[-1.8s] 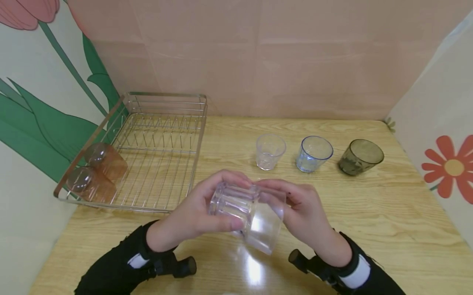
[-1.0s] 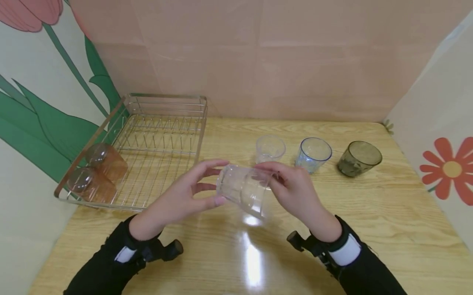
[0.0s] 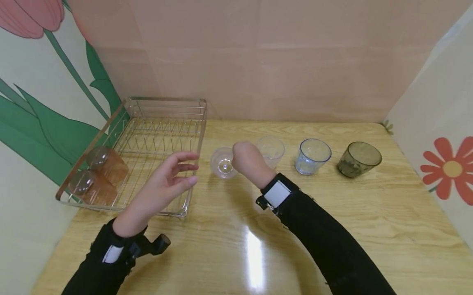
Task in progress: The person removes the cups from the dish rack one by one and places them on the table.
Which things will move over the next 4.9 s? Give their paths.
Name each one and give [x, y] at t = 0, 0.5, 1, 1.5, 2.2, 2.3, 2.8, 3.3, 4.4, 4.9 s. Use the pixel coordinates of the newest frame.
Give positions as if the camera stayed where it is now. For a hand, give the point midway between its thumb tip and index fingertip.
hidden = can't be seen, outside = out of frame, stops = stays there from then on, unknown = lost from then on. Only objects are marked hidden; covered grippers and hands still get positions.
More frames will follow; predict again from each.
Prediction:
pink translucent cup: [93, 188] [93, 188] [93, 188] [93, 188] [93, 188] [93, 188] [94, 191] [96, 190] [104, 179] [141, 173]
left hand: [209, 166] [208, 166] [208, 167] [192, 159] [117, 173] [116, 172] [121, 176] [121, 178] [121, 170] [152, 165]
right hand: [252, 161] [253, 159] [252, 156] [251, 151] [274, 179] [275, 181] [278, 186] [280, 189] [279, 193] [277, 188]

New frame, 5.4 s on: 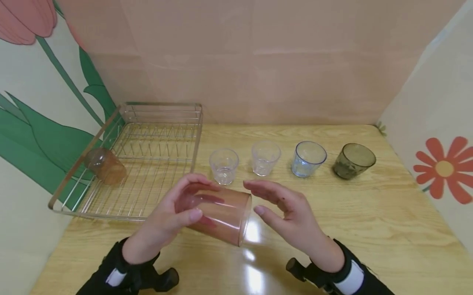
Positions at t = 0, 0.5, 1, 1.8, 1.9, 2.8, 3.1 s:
pink translucent cup: [214, 213] [236, 213] [242, 206] [254, 192] [253, 192] [231, 199] [230, 198]
left hand: [220, 196] [243, 197] [252, 190] [229, 179] [220, 178] [199, 173] [186, 166]
right hand: [264, 196] [262, 193] [268, 188] [276, 173] [274, 173] [248, 187] [247, 188]

